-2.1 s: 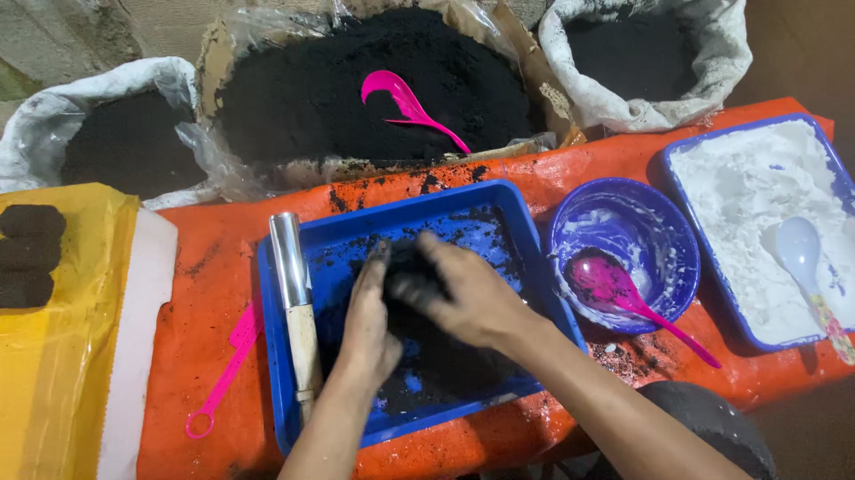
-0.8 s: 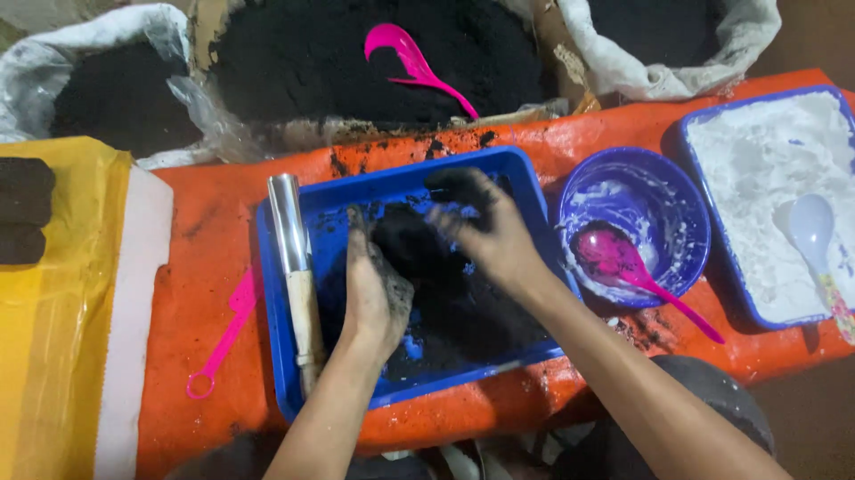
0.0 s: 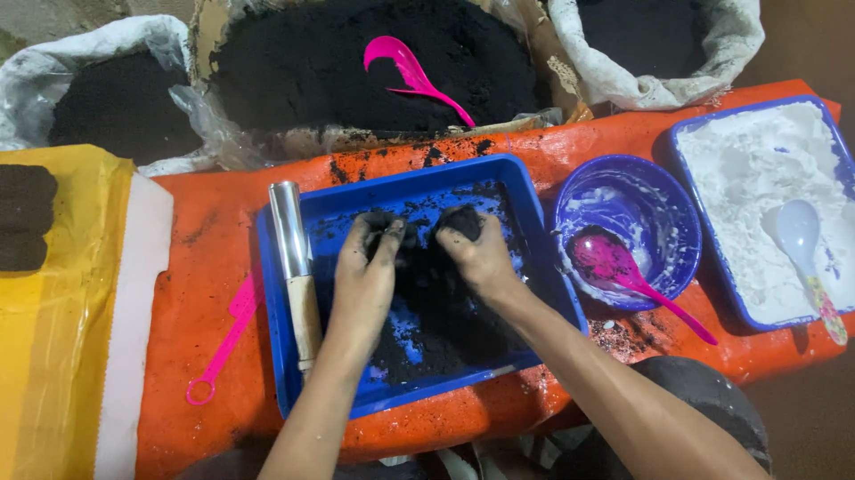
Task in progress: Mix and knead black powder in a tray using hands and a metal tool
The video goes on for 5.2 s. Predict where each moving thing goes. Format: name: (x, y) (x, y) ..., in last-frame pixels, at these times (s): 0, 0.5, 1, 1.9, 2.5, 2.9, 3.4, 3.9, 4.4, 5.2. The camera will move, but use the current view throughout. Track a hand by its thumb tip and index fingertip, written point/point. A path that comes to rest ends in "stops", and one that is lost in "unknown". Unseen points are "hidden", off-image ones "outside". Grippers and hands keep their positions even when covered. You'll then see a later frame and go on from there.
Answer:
damp black powder mixture: (427, 273) (400, 266) (414, 271) (441, 270) (441, 255) (420, 292) (420, 273) (440, 267) (469, 267) (421, 303)
left hand: (395, 226)/(400, 222) (361, 214)/(394, 242) (376, 230)/(383, 243) (472, 273)/(402, 179) (417, 222)/(412, 198) (405, 238)/(404, 231) (383, 228)/(403, 237) (471, 278)/(409, 200) (506, 304)/(445, 198) (375, 209)/(364, 187)
right hand: (434, 234)/(435, 235) (408, 264)/(397, 249) (445, 215)/(427, 201) (432, 224)/(427, 239) (494, 177)/(436, 228) (402, 260)/(390, 203) (445, 202)/(426, 184) (445, 216)/(423, 231) (464, 213)/(456, 236) (389, 273)/(387, 243)

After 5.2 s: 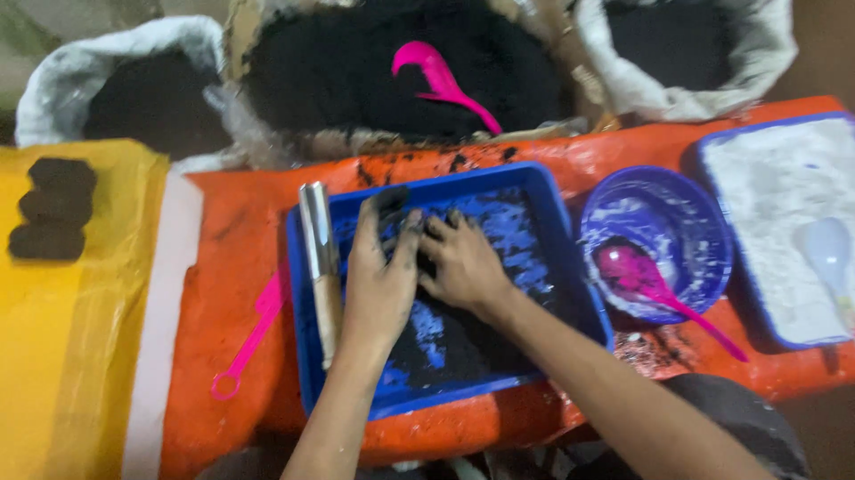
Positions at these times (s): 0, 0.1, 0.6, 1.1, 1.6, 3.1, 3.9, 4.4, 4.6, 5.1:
damp black powder mixture: (452, 307) (447, 305) (436, 310) (433, 330) (446, 314) (435, 310) (473, 312) (459, 309) (445, 312) (474, 317)
left hand: (416, 212)/(403, 190) (406, 212)/(403, 186) (355, 207)/(347, 181) (354, 201)/(345, 182) (355, 212)/(343, 184) (355, 199)/(327, 169) (391, 215)/(386, 188) (385, 207)/(376, 178) (377, 202)/(362, 175) (452, 320)/(447, 250)
right hand: (416, 275)/(415, 246) (404, 269)/(413, 249) (366, 288)/(373, 264) (408, 337)/(401, 312) (400, 282)/(416, 286) (405, 282)/(399, 250) (410, 259)/(415, 258) (394, 251)/(391, 236) (434, 307)/(412, 246) (531, 308)/(529, 255)

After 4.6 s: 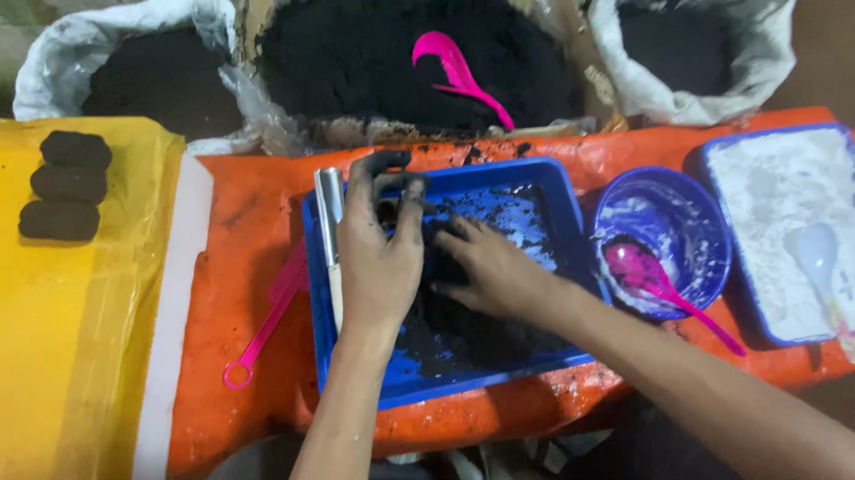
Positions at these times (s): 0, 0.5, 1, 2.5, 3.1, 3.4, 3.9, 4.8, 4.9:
damp black powder mixture: (461, 300) (494, 305) (507, 291) (479, 309) (477, 311) (492, 306) (486, 316) (481, 308) (475, 315)
left hand: (417, 185)/(402, 158) (474, 306)/(470, 238) (489, 315)/(498, 274) (462, 279)/(426, 287) (457, 291)/(443, 284) (476, 278)/(453, 273) (495, 315)/(455, 250) (446, 328)/(472, 265) (445, 319)/(468, 269)
right hand: (450, 295)/(430, 235) (547, 298)/(546, 246) (542, 265)/(537, 226) (520, 352)/(520, 337) (521, 308)/(519, 271) (558, 326)/(559, 319) (553, 346)/(572, 328) (509, 387)/(507, 319) (507, 374)/(498, 346)

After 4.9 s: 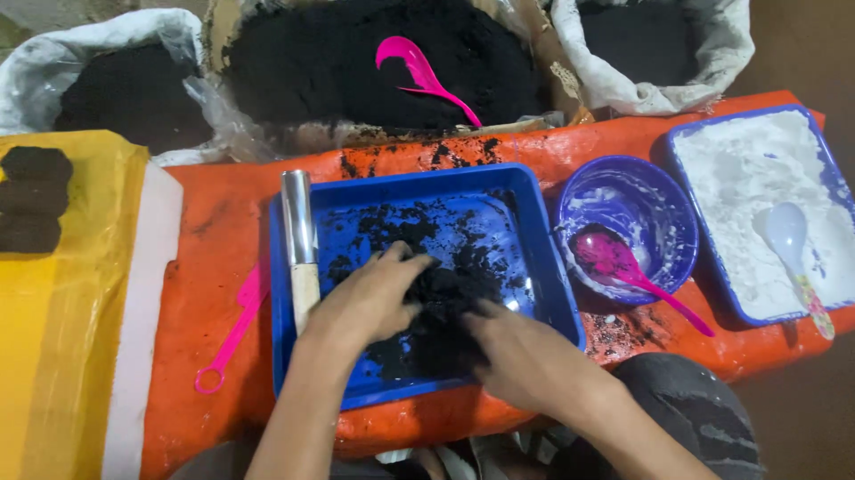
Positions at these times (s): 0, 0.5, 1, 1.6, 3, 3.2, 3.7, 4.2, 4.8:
damp black powder mixture: (441, 307) (438, 294) (437, 293) (421, 297) (414, 290) (416, 293) (408, 291) (438, 301) (440, 313)
left hand: (411, 313)/(434, 263) (404, 286)/(413, 243) (409, 285)/(412, 247) (386, 254)/(391, 231) (378, 223)/(366, 194) (367, 206)/(356, 182) (355, 213)/(340, 180) (376, 222)/(370, 200) (403, 241)/(395, 213)
right hand: (473, 363)/(465, 336) (431, 371)/(423, 342) (415, 368)/(432, 365) (448, 229)/(440, 261) (384, 283)/(382, 229) (423, 319)/(420, 270) (397, 325)/(390, 288) (458, 252)/(450, 222) (423, 260)/(409, 245)

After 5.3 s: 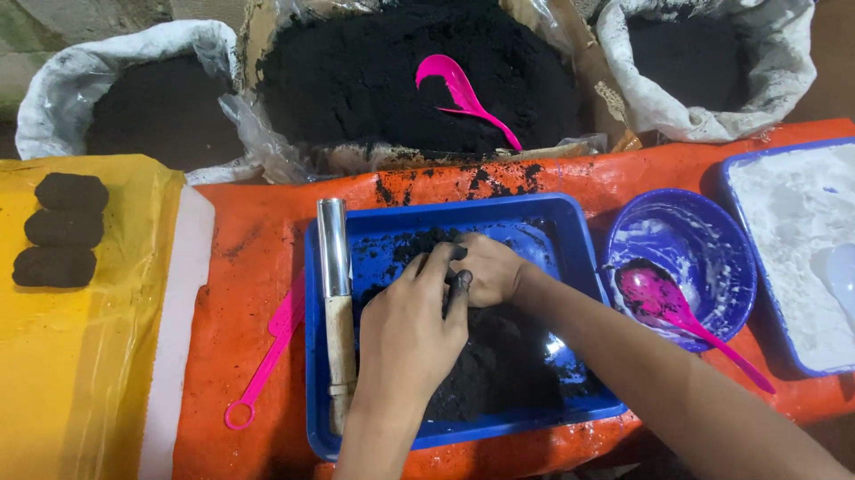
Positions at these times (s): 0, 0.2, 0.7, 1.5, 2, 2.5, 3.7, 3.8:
damp black powder mixture: (481, 340) (484, 343) (473, 342) (478, 353) (472, 347) (475, 332) (484, 316) (484, 312)
left hand: (459, 281)/(456, 252) (460, 273)/(453, 245) (449, 266)/(444, 242) (448, 264)/(435, 234) (443, 275)/(433, 239) (454, 272)/(440, 235) (540, 370)/(542, 305) (538, 356)/(538, 305)
right hand: (434, 284)/(450, 283) (444, 277)/(445, 266) (482, 303)/(475, 264) (460, 337)/(492, 341) (437, 313)/(438, 299) (432, 306)/(430, 295) (551, 227)/(549, 223) (554, 218)/(549, 222)

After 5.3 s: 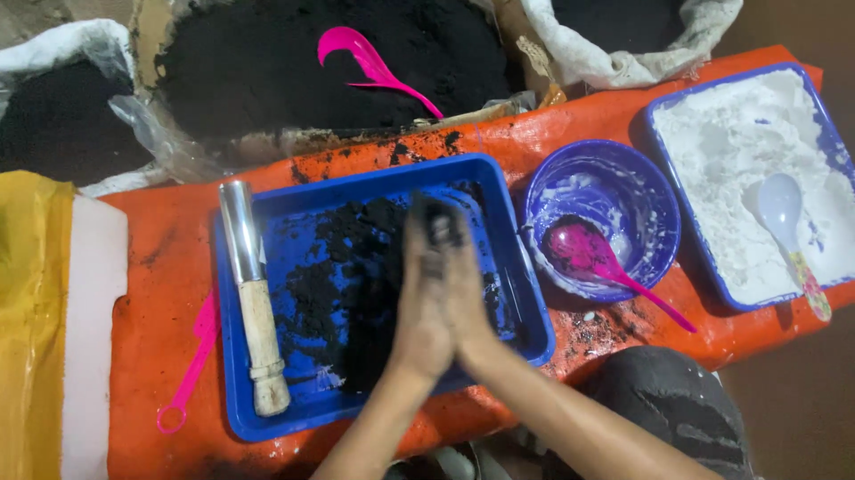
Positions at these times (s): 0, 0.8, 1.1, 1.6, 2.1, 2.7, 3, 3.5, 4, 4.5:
damp black powder mixture: (394, 293) (375, 300) (388, 289) (403, 298) (402, 291) (410, 296) (420, 298) (419, 297) (403, 303) (406, 303)
left hand: (438, 262)/(417, 219) (421, 292)/(409, 249) (346, 260)/(326, 233) (374, 246)/(373, 222) (371, 274)/(376, 263) (422, 296)/(399, 229) (411, 289)/(399, 230) (420, 297)/(412, 272) (401, 295)/(372, 232) (397, 277)/(400, 252)
right hand: (448, 262)/(452, 223) (421, 268)/(409, 243) (362, 324)/(351, 278) (419, 244)/(411, 226) (425, 227)/(422, 219) (433, 215)/(426, 205) (432, 226)/(425, 206) (420, 235)/(413, 220) (395, 270)/(390, 247) (415, 235)/(417, 230)

